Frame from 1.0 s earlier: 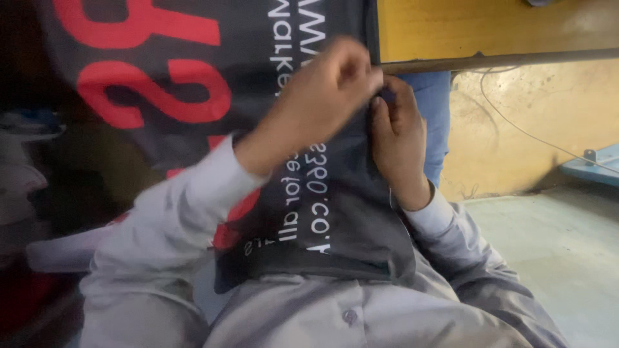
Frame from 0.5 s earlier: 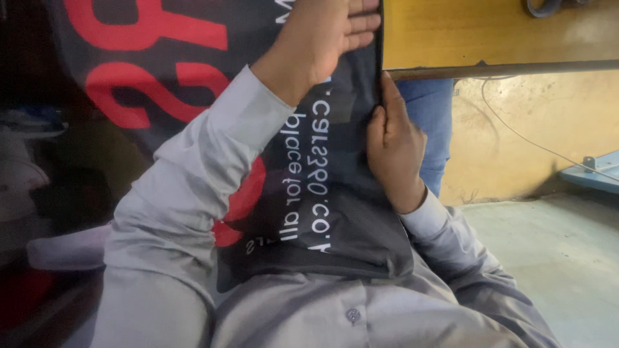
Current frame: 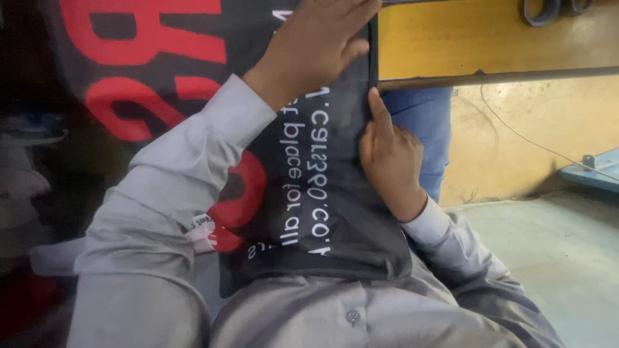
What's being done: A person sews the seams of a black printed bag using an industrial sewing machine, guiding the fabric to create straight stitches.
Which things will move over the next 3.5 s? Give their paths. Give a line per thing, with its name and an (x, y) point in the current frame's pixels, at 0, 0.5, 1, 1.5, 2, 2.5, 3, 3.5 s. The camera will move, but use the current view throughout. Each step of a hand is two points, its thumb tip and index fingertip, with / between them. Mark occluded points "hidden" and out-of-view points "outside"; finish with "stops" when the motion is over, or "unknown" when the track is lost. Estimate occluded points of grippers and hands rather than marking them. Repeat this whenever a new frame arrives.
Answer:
black printed bag: (259, 135) (258, 132) (257, 119) (256, 94) (256, 57) (253, 20) (250, 1) (243, 7)
left hand: (369, 61)/(382, 5) (351, 108)/(376, 74) (350, 92)/(375, 54) (349, 66)/(375, 20) (348, 33)/outside outside outside outside
right hand: (373, 127)/(375, 94) (371, 133)/(374, 100) (373, 119)/(374, 83) (373, 93)/(375, 55) (376, 51)/(375, 15) (377, 11)/outside outside (375, 165)/(368, 149)

